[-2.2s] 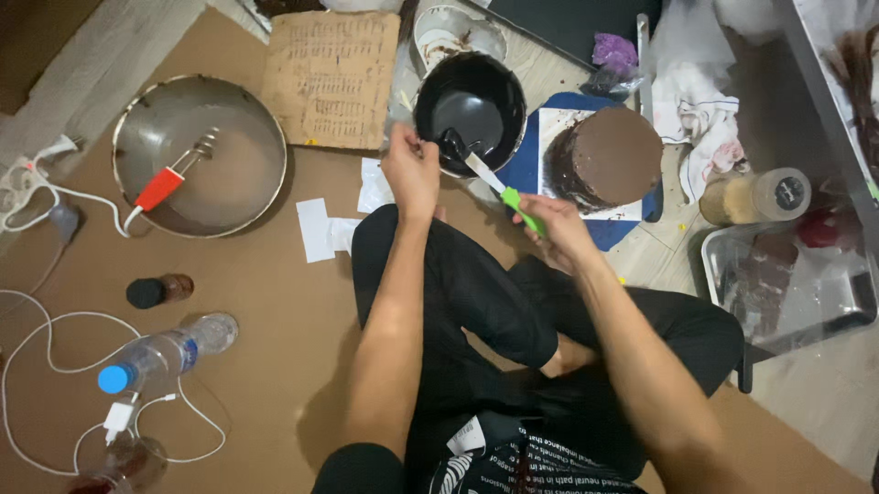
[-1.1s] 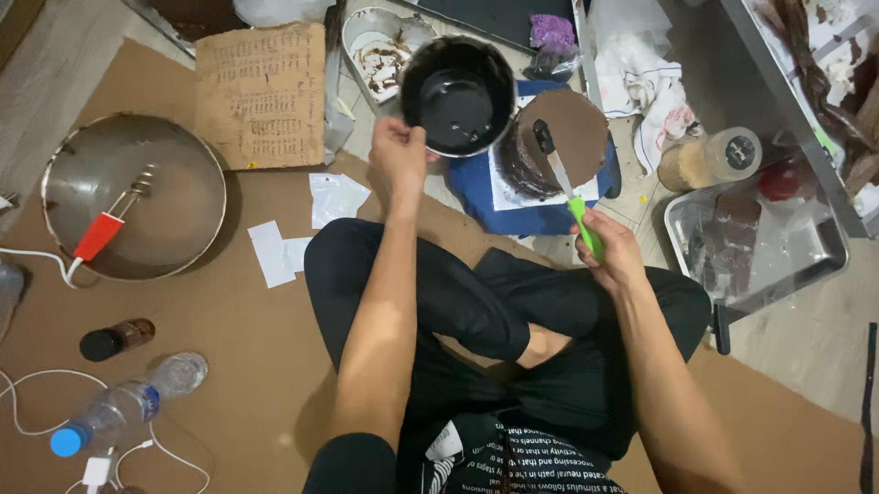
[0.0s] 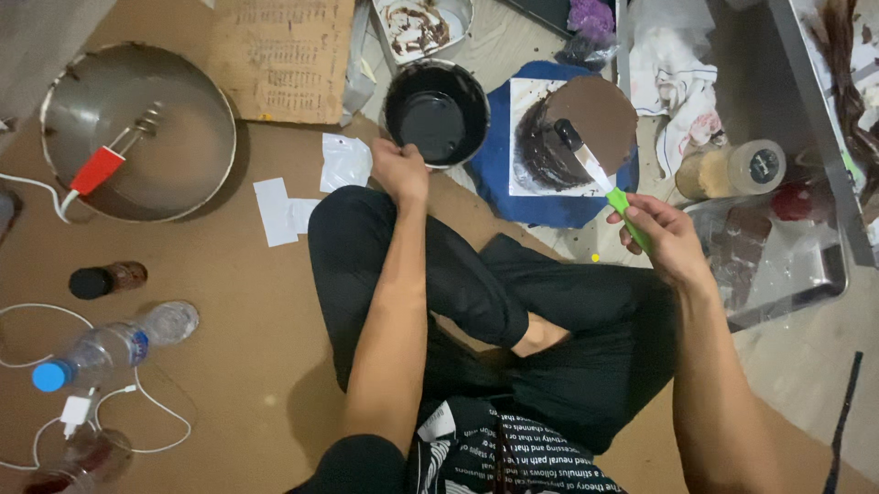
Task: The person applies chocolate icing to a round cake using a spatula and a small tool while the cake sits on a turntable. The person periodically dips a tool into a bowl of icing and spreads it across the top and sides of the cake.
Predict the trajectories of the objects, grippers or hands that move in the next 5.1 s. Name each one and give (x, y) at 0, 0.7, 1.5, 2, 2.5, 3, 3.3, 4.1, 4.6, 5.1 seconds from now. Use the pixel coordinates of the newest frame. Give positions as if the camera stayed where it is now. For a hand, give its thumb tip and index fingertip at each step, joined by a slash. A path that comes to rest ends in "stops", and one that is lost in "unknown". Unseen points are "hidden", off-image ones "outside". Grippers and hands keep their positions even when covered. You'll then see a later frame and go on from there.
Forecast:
small black pot of chocolate icing: (435, 115) (425, 88) stops
green-handled icing spatula: (599, 176) (598, 141) (554, 108) (542, 120) (533, 129) (546, 104) (541, 137) (551, 97) (544, 150) (552, 104)
left hand: (400, 151)/(395, 150) (478, 158)/(466, 158) (501, 166)/(489, 164) (502, 168)/(490, 164) (501, 166)/(485, 161) (500, 166)/(487, 163) (500, 162)/(490, 163) (508, 187)/(489, 188) (498, 162)/(488, 165) (506, 173)/(488, 173)
right hand: (628, 211)/(620, 197) (650, 150)/(621, 138) (599, 108)/(583, 107) (588, 130)/(565, 115) (571, 108)/(580, 120) (586, 93)/(570, 92) (585, 128)/(574, 133) (591, 86)/(619, 98) (589, 145)/(581, 149) (598, 95)/(556, 95)

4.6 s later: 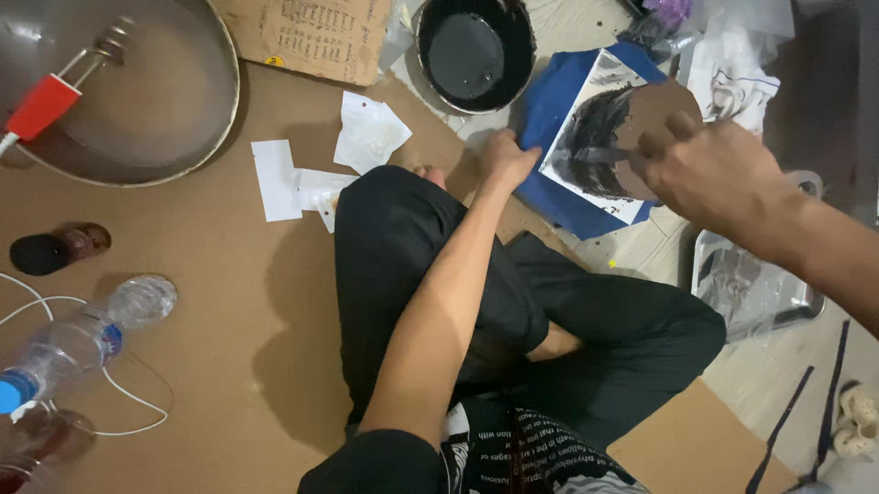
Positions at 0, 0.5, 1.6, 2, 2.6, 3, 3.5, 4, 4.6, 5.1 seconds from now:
green-handled icing spatula: (615, 155) (634, 101) (629, 103) (618, 137) (625, 112) (622, 122) (608, 154) (611, 184) (628, 219) (666, 136)
left hand: (538, 147)/(522, 147) (541, 159)/(517, 154) (538, 126)/(518, 117) (543, 151)/(526, 154) (538, 154)/(523, 158) (539, 133)/(524, 121) (537, 134)/(521, 119) (527, 134)/(532, 106) (539, 169)/(515, 161) (534, 141)/(524, 147)
right hand: (673, 162)/(659, 162) (694, 101)/(640, 90) (694, 105)/(701, 118) (673, 137)/(655, 128) (670, 121)/(665, 123) (671, 127)/(675, 128) (655, 156)/(649, 161) (664, 181)/(640, 187) (714, 239)/(664, 230) (725, 154)/(700, 133)

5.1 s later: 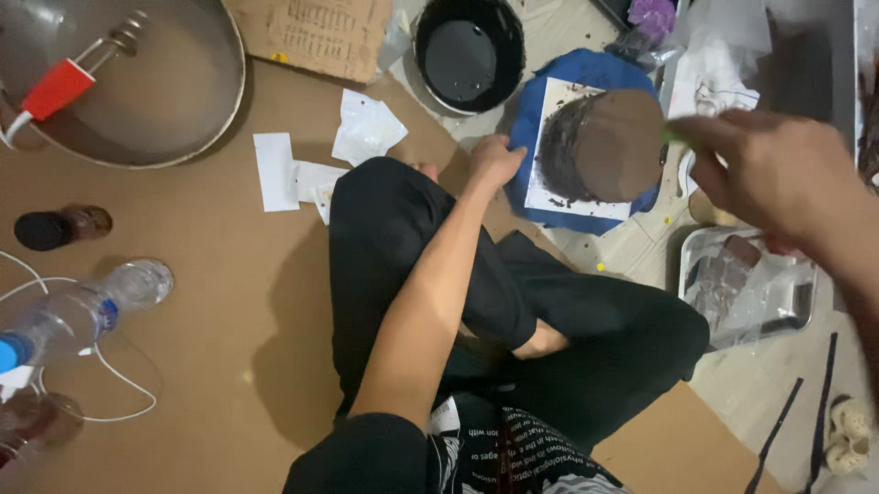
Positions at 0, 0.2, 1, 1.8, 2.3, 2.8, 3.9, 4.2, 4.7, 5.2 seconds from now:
small black pot of chocolate icing: (468, 52) (468, 52) (507, 39) (568, 38) (585, 49) (626, 49) (652, 64) (611, 43) (487, 44) (463, 55)
green-handled icing spatula: (643, 133) (573, 85) (550, 117) (652, 187) (658, 183) (633, 157) (653, 177) (640, 186) (646, 177) (632, 156)
left hand: (525, 146)/(516, 152) (479, 132)/(466, 127) (457, 95)/(454, 101) (515, 85)/(510, 81) (525, 87)/(520, 89) (564, 82)/(556, 88) (599, 79)/(595, 83) (571, 67)/(563, 69) (462, 106)/(455, 107) (446, 113)/(442, 116)
right hand: (696, 149)/(674, 130) (610, 119)/(598, 95) (577, 146)/(573, 133) (667, 223)/(674, 203) (674, 223)/(682, 207) (669, 191)/(659, 178) (689, 205)/(675, 195) (674, 213)/(663, 202) (681, 209)/(677, 184) (687, 173)/(647, 152)

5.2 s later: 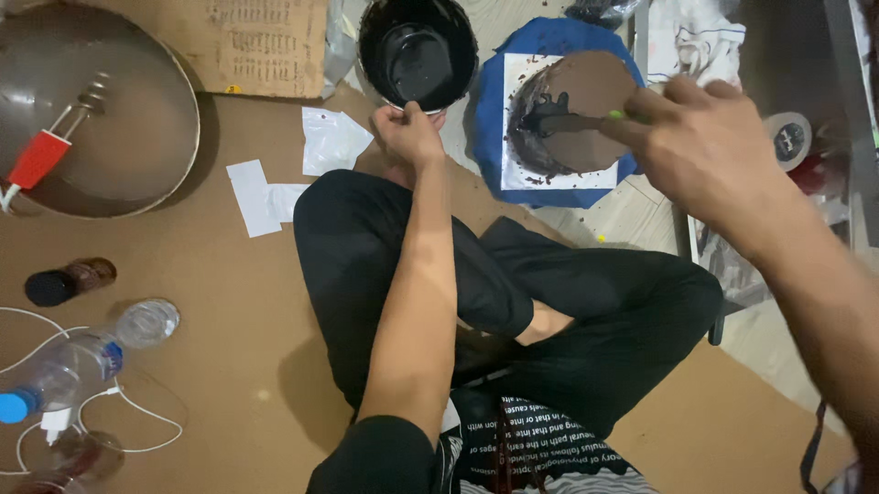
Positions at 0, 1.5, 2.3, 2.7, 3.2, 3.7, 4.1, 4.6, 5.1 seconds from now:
green-handled icing spatula: (588, 123) (540, 109) (536, 107) (543, 88) (542, 77) (539, 89) (542, 94) (550, 82) (549, 72)
left hand: (408, 112)/(404, 116) (500, 129)/(488, 131) (504, 130)/(488, 128) (513, 158)/(497, 159) (521, 170)/(500, 168) (506, 145)/(490, 145) (515, 150)/(501, 158) (510, 136)/(500, 154) (511, 135)/(500, 137)
right hand: (649, 131)/(603, 117) (574, 108)/(590, 106) (606, 114)/(579, 104) (576, 79)/(581, 80) (581, 70)/(560, 68) (588, 60)/(601, 64) (589, 80)/(574, 87) (594, 64)/(565, 71) (605, 74)/(555, 56)

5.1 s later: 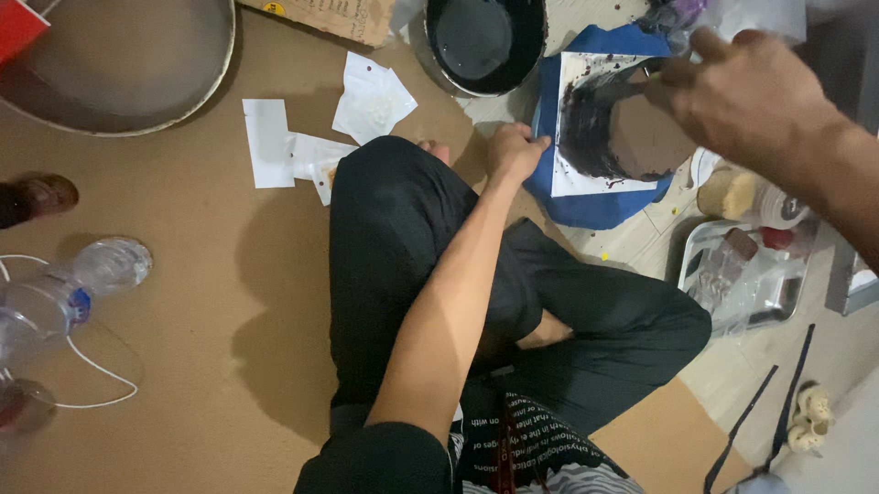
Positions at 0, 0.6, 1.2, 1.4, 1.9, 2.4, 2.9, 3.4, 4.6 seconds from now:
green-handled icing spatula: (632, 89) (615, 139) (624, 108) (614, 135) (640, 89) (628, 111) (650, 83) (628, 118) (632, 148)
left hand: (549, 137)/(534, 135) (547, 132)/(536, 132) (549, 132)/(539, 116) (547, 125)/(532, 108) (548, 123)/(535, 108) (551, 134)/(525, 116) (554, 129)/(529, 114) (558, 110)/(527, 84) (546, 133)/(539, 129)
right hand: (690, 108)/(644, 75) (672, 131)/(670, 137) (679, 118)/(671, 115) (688, 134)/(657, 130) (686, 72)/(722, 85) (694, 126)/(667, 110) (713, 102)/(678, 82) (684, 114)/(653, 113) (701, 158)/(689, 159)

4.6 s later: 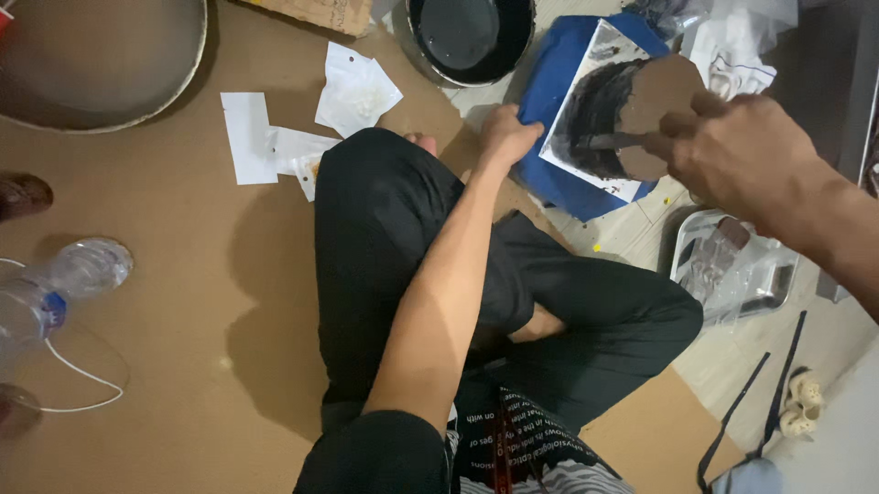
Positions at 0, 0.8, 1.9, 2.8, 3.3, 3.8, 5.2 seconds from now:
green-handled icing spatula: (624, 140) (659, 151) (658, 91) (566, 251) (698, 203) (665, 171) (706, 163)
round chocolate cake on white board: (632, 118) (635, 124) (629, 121) (630, 113) (611, 104) (610, 105) (614, 111)
left hand: (538, 124)/(531, 120) (543, 102)/(526, 90) (544, 113)/(521, 129) (511, 112)/(486, 117) (511, 140)/(493, 115) (509, 143)/(492, 122) (516, 148)/(499, 127)
right hand: (694, 149)/(681, 150) (703, 175)/(683, 163) (702, 123)/(693, 101) (579, 288)/(581, 275) (683, 240)/(702, 221) (643, 228)/(660, 201) (692, 216)/(699, 185)

